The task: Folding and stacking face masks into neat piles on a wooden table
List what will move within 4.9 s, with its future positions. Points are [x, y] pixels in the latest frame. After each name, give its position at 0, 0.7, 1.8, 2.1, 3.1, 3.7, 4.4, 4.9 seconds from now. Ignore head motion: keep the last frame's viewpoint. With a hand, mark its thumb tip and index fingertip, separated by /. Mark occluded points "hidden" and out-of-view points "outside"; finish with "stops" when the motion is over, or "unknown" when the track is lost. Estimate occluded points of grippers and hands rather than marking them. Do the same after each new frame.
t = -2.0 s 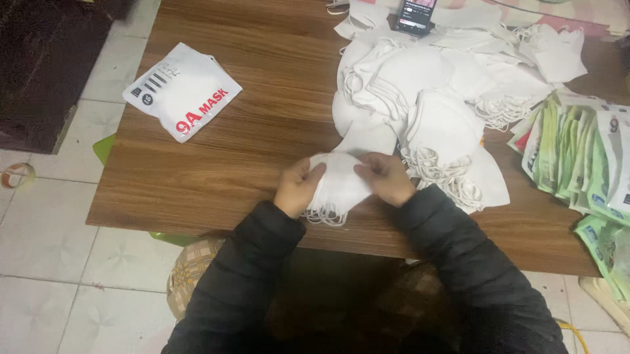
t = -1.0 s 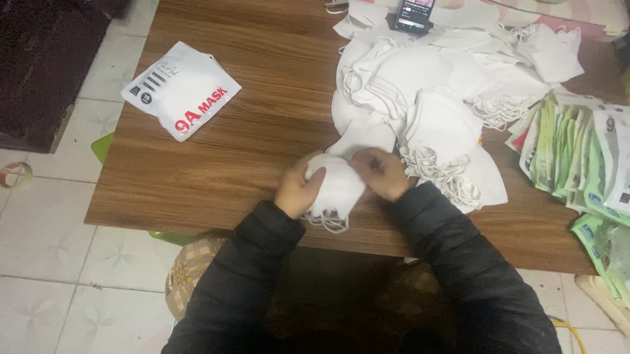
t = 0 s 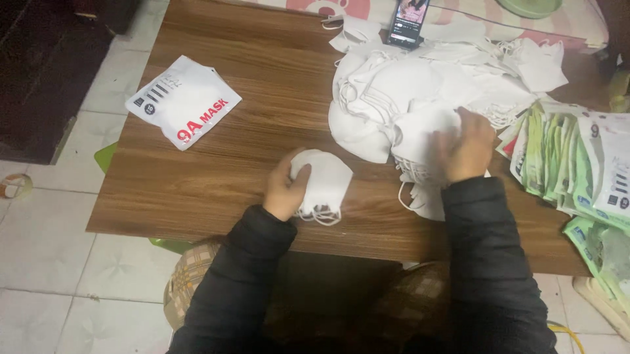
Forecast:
stack of white folded face masks: [321, 182] [339, 190] [347, 219] [343, 193] [349, 205] [348, 197] stops
left hand: [308, 166]/[304, 149] [314, 166]/[315, 166] [341, 200]/[348, 184] [317, 172]/[300, 160] [330, 173]/[339, 181] [334, 163]/[344, 172] [342, 152]/[354, 172] [334, 157]/[346, 173]
right hand: [445, 130]/[458, 110] [355, 200]/[359, 178] [356, 207]/[354, 177] [349, 197]/[348, 181] [358, 219]/[353, 199] [363, 191]/[356, 175] [361, 195]/[354, 180] [366, 186]/[362, 171]

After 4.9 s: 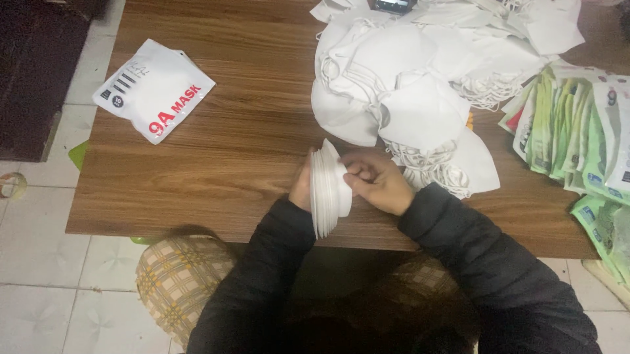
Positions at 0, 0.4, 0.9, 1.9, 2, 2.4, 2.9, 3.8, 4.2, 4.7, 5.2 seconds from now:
stack of white folded face masks: [329, 189] [329, 190] [329, 191] [332, 191] [332, 192] [333, 193] [334, 195] [335, 195] [336, 196] [349, 186] [322, 168]
white 9A MASK plastic bag: [613, 133] [613, 133] [613, 133] [613, 133] [613, 133] [613, 133] [613, 133] [613, 133] [613, 133] [613, 133] outside
left hand: [310, 149]/[324, 166] [280, 184]/[294, 197] [278, 198]/[292, 208] [289, 207]/[302, 211] [290, 209]/[304, 214] [318, 152]/[331, 157] [320, 152]/[333, 154] [319, 152]/[332, 154] [322, 154]/[332, 156] [345, 188]/[336, 160] [312, 159]/[326, 149]
right hand: [348, 179]/[344, 162] [337, 180]/[334, 169] [339, 177]/[334, 168] [337, 173]/[336, 150] [339, 173]/[338, 149] [334, 176]/[331, 163] [333, 177]/[329, 166] [339, 179]/[335, 155] [336, 180]/[334, 158] [362, 168]/[358, 138] [597, 161]/[616, 151]

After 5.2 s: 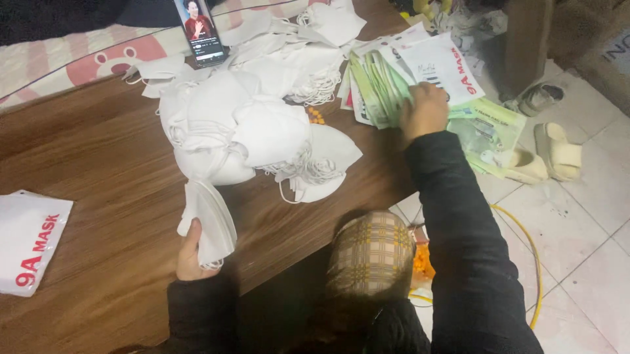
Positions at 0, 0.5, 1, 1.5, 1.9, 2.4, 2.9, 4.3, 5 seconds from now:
stack of white folded face masks: [209, 222] [208, 225] [193, 230] [91, 317] [163, 267] [218, 194] [201, 216] [213, 235] hidden
white 9A MASK plastic bag: [443, 71] [439, 71] [371, 40] [189, 269] [156, 291] [156, 291] [162, 274] [130, 281] [165, 275]
left hand: [193, 220]/[203, 204] [190, 226]/[205, 213] [175, 231]/[183, 211] [83, 321]/[75, 295] [161, 271]/[130, 242] [188, 221]/[178, 212] [224, 230]/[221, 226] [203, 259]/[195, 241] [165, 270]/[140, 264]
right hand: [405, 102]/[409, 89] [422, 111]/[426, 99] [381, 73]/[383, 69] [123, 235]/[107, 222] [147, 207]/[145, 211] [211, 190]/[207, 170] [196, 213]/[192, 190] [197, 254]/[194, 245] [199, 259]/[201, 248]

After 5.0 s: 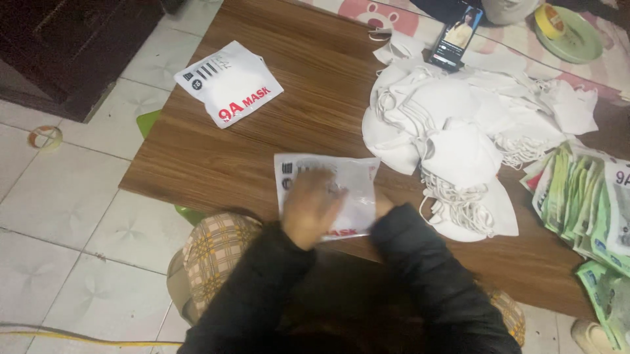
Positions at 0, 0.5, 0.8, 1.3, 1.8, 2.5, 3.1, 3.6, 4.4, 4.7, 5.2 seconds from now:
white 9A MASK plastic bag: [327, 195] [309, 176] [279, 141] [285, 108] [291, 91] stops
white folded face mask: hidden hidden hidden hidden hidden [466, 156] [461, 153] [436, 161] [366, 182] stops
left hand: [347, 194]/[336, 175] [286, 151]/[281, 146] [248, 125]/[243, 119] [252, 101]/[246, 101] [286, 106]/[279, 90] [313, 123]/[312, 119] [319, 133]/[319, 131] [357, 146]/[353, 129] [359, 163]/[363, 168] [359, 161]/[362, 166] [365, 160]/[369, 169]
right hand: [329, 200]/[334, 193] [371, 159]/[371, 151] [487, 146]/[492, 138] [495, 177]/[495, 167] [496, 171]/[494, 167] [509, 169]/[511, 151] [469, 155]/[473, 155] [454, 154]/[453, 153] [465, 161]/[475, 155] [466, 161]/[477, 149] [464, 161]/[474, 148]

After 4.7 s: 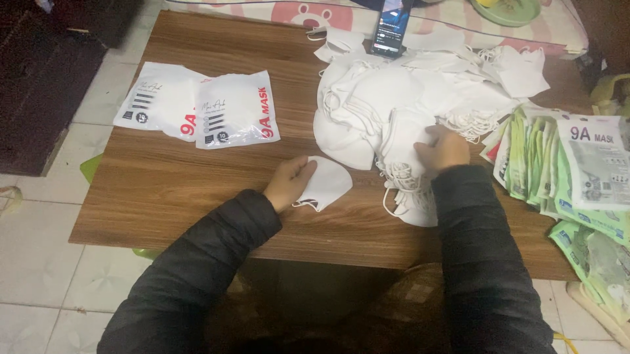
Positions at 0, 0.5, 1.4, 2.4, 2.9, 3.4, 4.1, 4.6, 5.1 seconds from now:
white folded face mask: [409, 138] [410, 137] [339, 188] [322, 185] [322, 184] [323, 186] [309, 179] hidden hidden
white folded face mask: hidden hidden [409, 134] [409, 134] [409, 134] [410, 137] [343, 179] [328, 186] [331, 186]
left hand: [312, 164]/[317, 168] [315, 163]/[321, 171] [316, 164]/[323, 174] [313, 165]/[310, 177] [313, 166]/[316, 172] [313, 168]/[316, 172] [311, 161]/[316, 163] [317, 165]/[322, 165] [324, 176]/[327, 152]
right hand: [419, 144]/[427, 130] [418, 144]/[426, 129] [350, 184]/[351, 177] unknown

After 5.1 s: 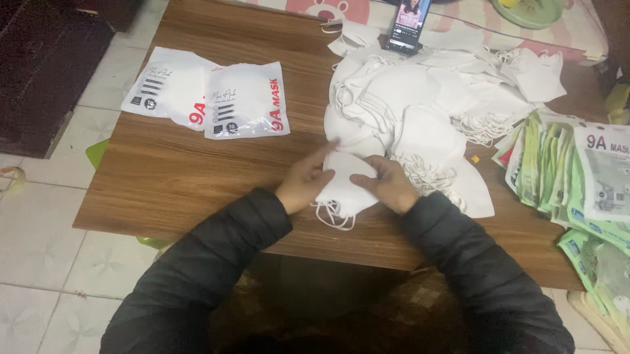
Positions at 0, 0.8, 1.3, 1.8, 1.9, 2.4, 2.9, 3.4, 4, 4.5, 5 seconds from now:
white folded face mask: [346, 183] [343, 180] [339, 182] [338, 183] [337, 181] [330, 177] hidden hidden hidden hidden hidden
white folded face mask: [429, 136] [429, 136] [429, 136] [419, 134] [419, 134] [382, 161] [341, 182] [335, 184] [336, 184] [332, 184] [315, 175]
white folded face mask: hidden hidden hidden hidden hidden hidden [425, 133] [425, 133] [425, 133] [417, 140] [352, 171]
left hand: [335, 172]/[339, 147] [325, 172]/[337, 160] [324, 172]/[335, 162] [326, 174]/[335, 164] [326, 173]/[335, 162] [329, 158]/[331, 156] [334, 158]/[335, 159] [332, 159]/[332, 162] [328, 159]/[331, 165] [326, 162]/[328, 168] [321, 154]/[323, 157]
right hand: [349, 178]/[352, 169] [423, 142]/[452, 117] [427, 142]/[447, 127] [425, 145]/[447, 127] [427, 144]/[446, 128] [399, 142]/[404, 137] [353, 165]/[357, 165] [408, 141]/[409, 134] [431, 141]/[452, 114] [441, 132]/[448, 127] [368, 159]/[371, 154]

